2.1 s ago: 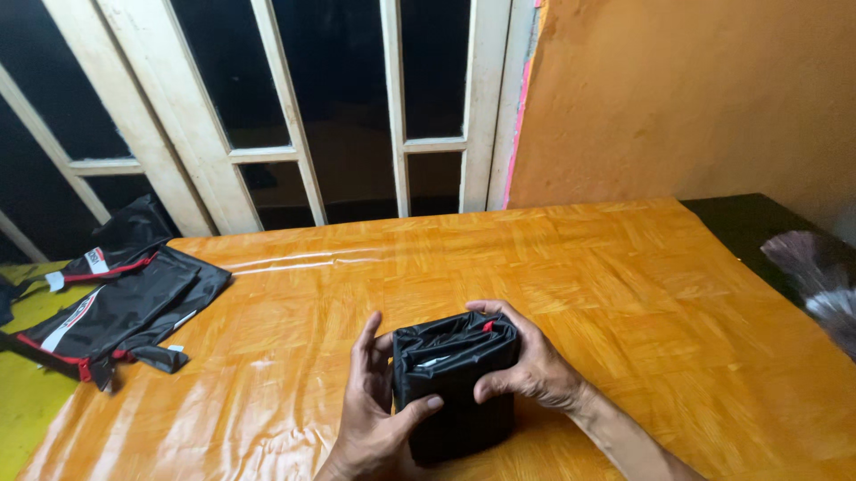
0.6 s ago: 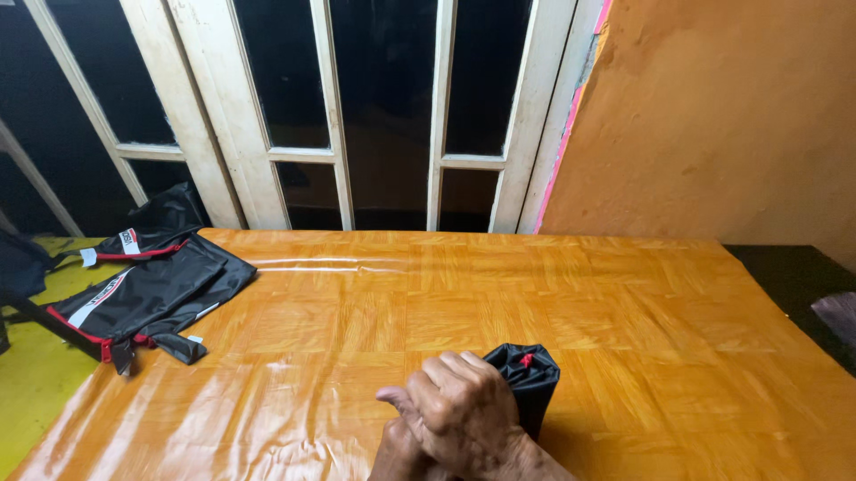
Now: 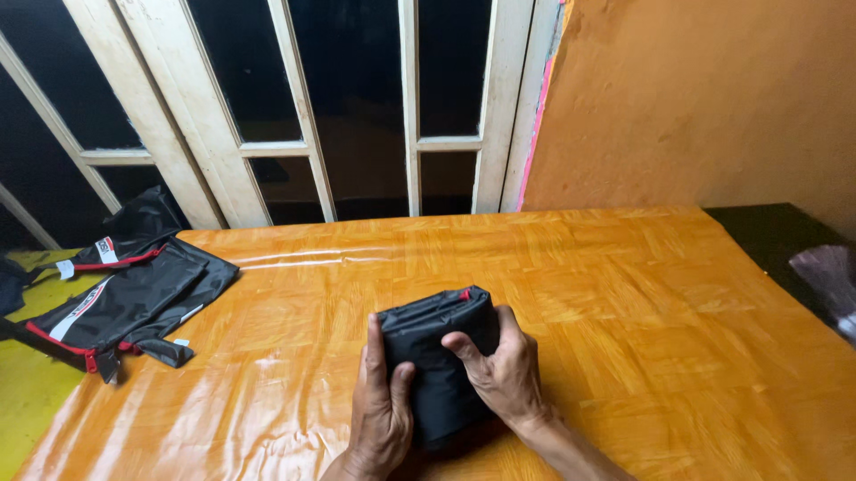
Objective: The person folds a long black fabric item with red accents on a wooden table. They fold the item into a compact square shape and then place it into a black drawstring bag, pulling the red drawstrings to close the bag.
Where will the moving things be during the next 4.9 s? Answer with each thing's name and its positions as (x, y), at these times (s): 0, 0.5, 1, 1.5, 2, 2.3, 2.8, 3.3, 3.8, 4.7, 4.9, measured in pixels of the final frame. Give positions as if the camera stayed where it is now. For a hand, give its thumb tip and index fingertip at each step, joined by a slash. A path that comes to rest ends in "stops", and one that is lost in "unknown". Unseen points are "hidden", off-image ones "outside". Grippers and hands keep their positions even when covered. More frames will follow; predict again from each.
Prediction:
folded black fabric with red accents: (437, 361) (430, 354) (415, 364) (438, 380) (446, 398) (423, 383) (417, 434) (423, 438) (389, 438) (390, 412) (378, 406)
left hand: (406, 374)/(371, 326) (381, 349)/(374, 318) (395, 392)/(357, 343) (413, 417)/(396, 373) (410, 360)/(397, 356) (390, 357)/(378, 377) outside/(396, 425) outside/(390, 421) (389, 476)/(389, 453) (364, 394)/(340, 350) (355, 377)/(351, 345)
right hand: (450, 346)/(479, 335) (437, 390)/(442, 348) (446, 433)/(472, 322) (450, 428)/(489, 365) (451, 316)/(466, 325) (417, 311)/(447, 305) outside/(427, 395) outside/(439, 408) outside/(401, 431) (383, 396)/(391, 338) (368, 387)/(385, 335)

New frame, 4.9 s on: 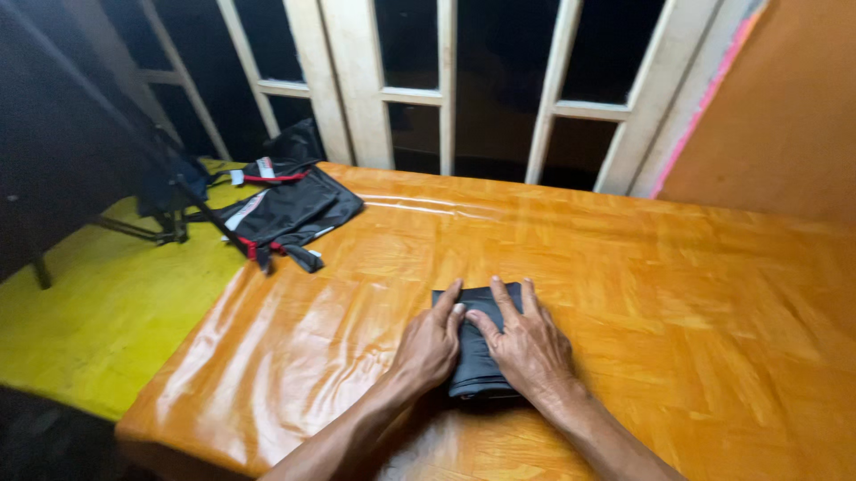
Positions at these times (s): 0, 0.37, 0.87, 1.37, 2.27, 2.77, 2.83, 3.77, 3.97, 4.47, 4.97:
folded black fabric with red accents: (476, 347) (482, 347) (523, 288) (537, 307) (573, 361) (603, 308) (616, 307) (610, 321) (620, 306) (652, 316) (584, 371)
black VISION pouch with red zipper: (281, 214) (281, 214) (277, 196) (282, 194) (513, 282) (513, 282) (513, 282) (513, 282) (513, 282) (514, 280) (462, 293)
left hand: (462, 315)/(461, 288) (466, 314)/(466, 285) (477, 317)/(478, 303) unknown
right hand: (472, 328)/(494, 287) (480, 321)/(493, 288) (299, 244)/(295, 238) (287, 234)/(287, 232) (566, 404)/(619, 348) (600, 355)/(649, 300) (600, 346)/(657, 286) (652, 294)/(650, 287) (670, 278)/(655, 309) (697, 273)/(643, 303) (589, 342)/(589, 316)

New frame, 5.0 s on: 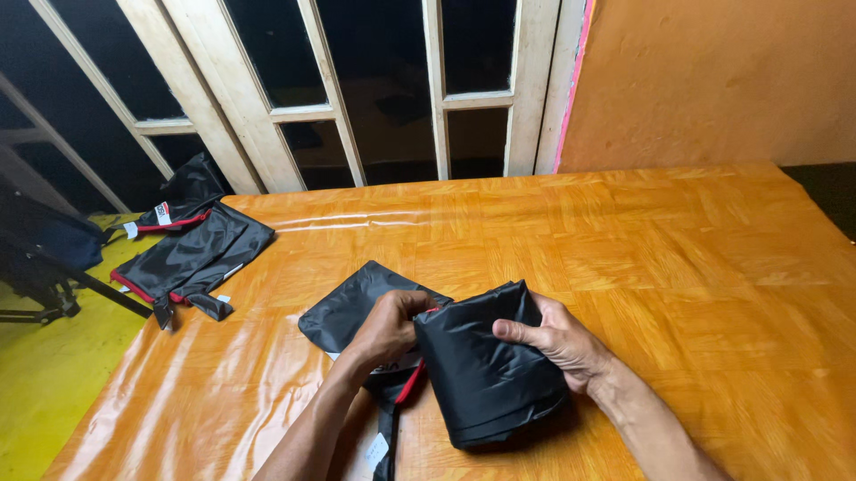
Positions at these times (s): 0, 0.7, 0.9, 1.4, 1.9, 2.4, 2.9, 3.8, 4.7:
folded black fabric with red accents: (490, 365) (502, 364) (498, 363) (485, 365) (472, 370) (482, 353) (472, 350) (455, 363) (438, 357)
black VISION pouch with red zipper: (361, 314) (344, 322) (345, 322) (375, 287) (385, 274) (367, 242) (421, 226) (454, 255) (534, 276)
left hand: (447, 334)/(446, 328) (428, 298)/(432, 300) (429, 297)/(435, 298) (420, 289)/(436, 284) (426, 302)/(442, 302) (437, 308)/(443, 281) (422, 288)/(426, 263) (483, 332)/(421, 288) (381, 306)/(382, 310)
right hand: (487, 336)/(489, 307) (511, 334)/(495, 327) (515, 338)/(490, 327) (516, 354)/(483, 324) (496, 366)/(481, 324) (499, 331)/(500, 296) (478, 333)/(502, 313) (472, 349)/(493, 287) (475, 357)/(498, 313)

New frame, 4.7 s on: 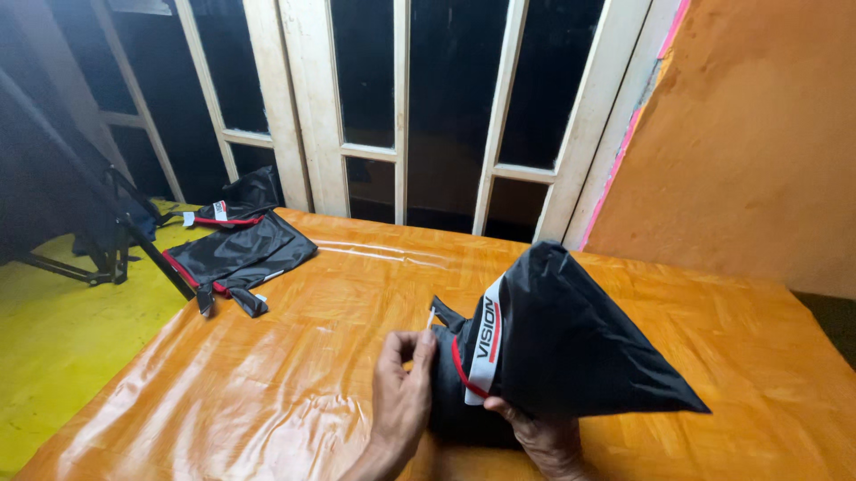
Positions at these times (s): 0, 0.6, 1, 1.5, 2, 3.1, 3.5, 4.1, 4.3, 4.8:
folded black fabric with red accents: (461, 401) (478, 399) (490, 385) (520, 393) (552, 401) (537, 403) (533, 394) (514, 388) (507, 389) (505, 396)
black VISION pouch with red zipper: (568, 341) (580, 311) (580, 298) (594, 285) (585, 314) (564, 327) (560, 321) (587, 336) stops
left hand: (426, 338)/(422, 343) (482, 385)/(453, 335) (490, 399)/(486, 343) (506, 413)/(481, 298) (525, 421)/(526, 322) (518, 415)/(515, 317) (518, 410)/(467, 297) (501, 389)/(493, 333) (495, 380)/(481, 320) (498, 386)/(484, 322)
right hand: (490, 412)/(521, 372) (511, 396)/(554, 360) (517, 390)/(542, 352) (581, 366)/(581, 327) (587, 358)/(606, 348) (610, 359)/(609, 355) (617, 365)/(621, 363) (604, 378)/(609, 383) (611, 371)/(613, 375) (593, 359)/(591, 364)

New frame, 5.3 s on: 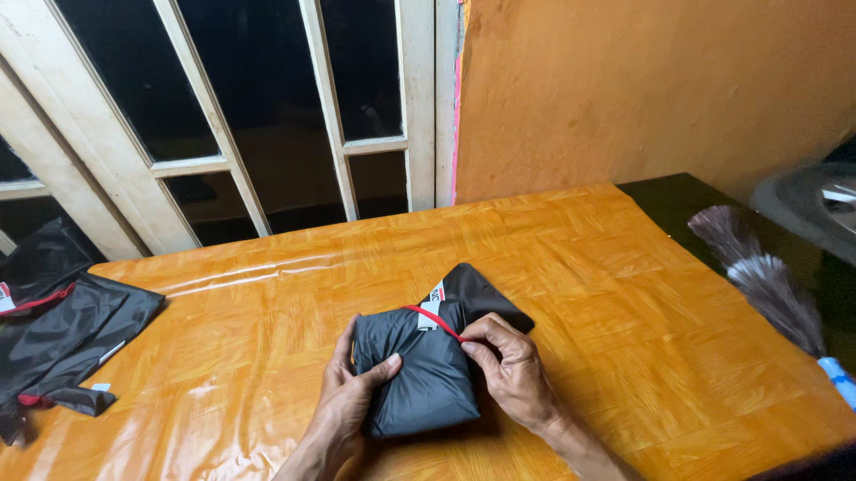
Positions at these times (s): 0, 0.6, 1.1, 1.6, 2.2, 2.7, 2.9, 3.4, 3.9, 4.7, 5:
folded black fabric with red accents: (415, 374) (405, 359) (380, 364) (436, 386) (408, 395) (468, 391) (464, 395) (451, 375) (418, 448) (429, 450) (428, 455)
black VISION pouch with red zipper: (471, 299) (436, 286) (376, 249) (396, 253) (340, 277) (303, 364) (267, 328) stops
left hand: (400, 366)/(359, 323) (390, 358)/(351, 344) (373, 366)/(338, 351) (330, 333)/(273, 298) (319, 326)/(351, 341) (282, 409)/(263, 436) (304, 385)/(230, 338) (468, 433)/(389, 334) (361, 442)/(325, 382) (388, 472)/(401, 434) (397, 480)/(417, 437)
right hand: (465, 349)/(465, 355) (461, 337)/(457, 340) (429, 332)/(436, 313) (450, 341)/(469, 332) (403, 368)/(425, 343) (441, 345)/(465, 340) (439, 348)/(456, 335) (457, 326)/(435, 306) (461, 391)/(435, 339) (475, 395)/(475, 333) (460, 408)/(463, 359)

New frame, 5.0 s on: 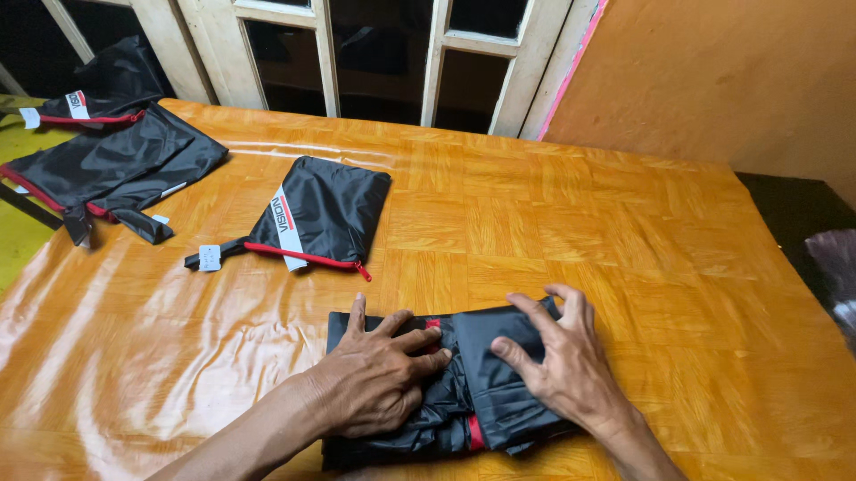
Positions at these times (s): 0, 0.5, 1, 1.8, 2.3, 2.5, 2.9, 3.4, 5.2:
folded black fabric with red accents: (457, 383) (453, 391) (448, 386) (459, 376) (410, 372) (388, 377) (372, 384) (384, 376) (464, 385)
left hand: (423, 396)/(451, 363) (452, 412)/(466, 372) (443, 405)/(442, 368) (458, 413)/(430, 401) (379, 354)/(381, 352) (345, 340)/(346, 321) (348, 364)/(332, 347) (357, 342)/(354, 321) (416, 441)/(379, 321)
right hand: (503, 352)/(517, 305) (485, 345)/(476, 313) (451, 348)/(450, 312) (524, 401)/(510, 345) (425, 423)/(451, 342) (401, 431)/(423, 349) (364, 472)/(368, 386) (374, 461)/(409, 352) unknown

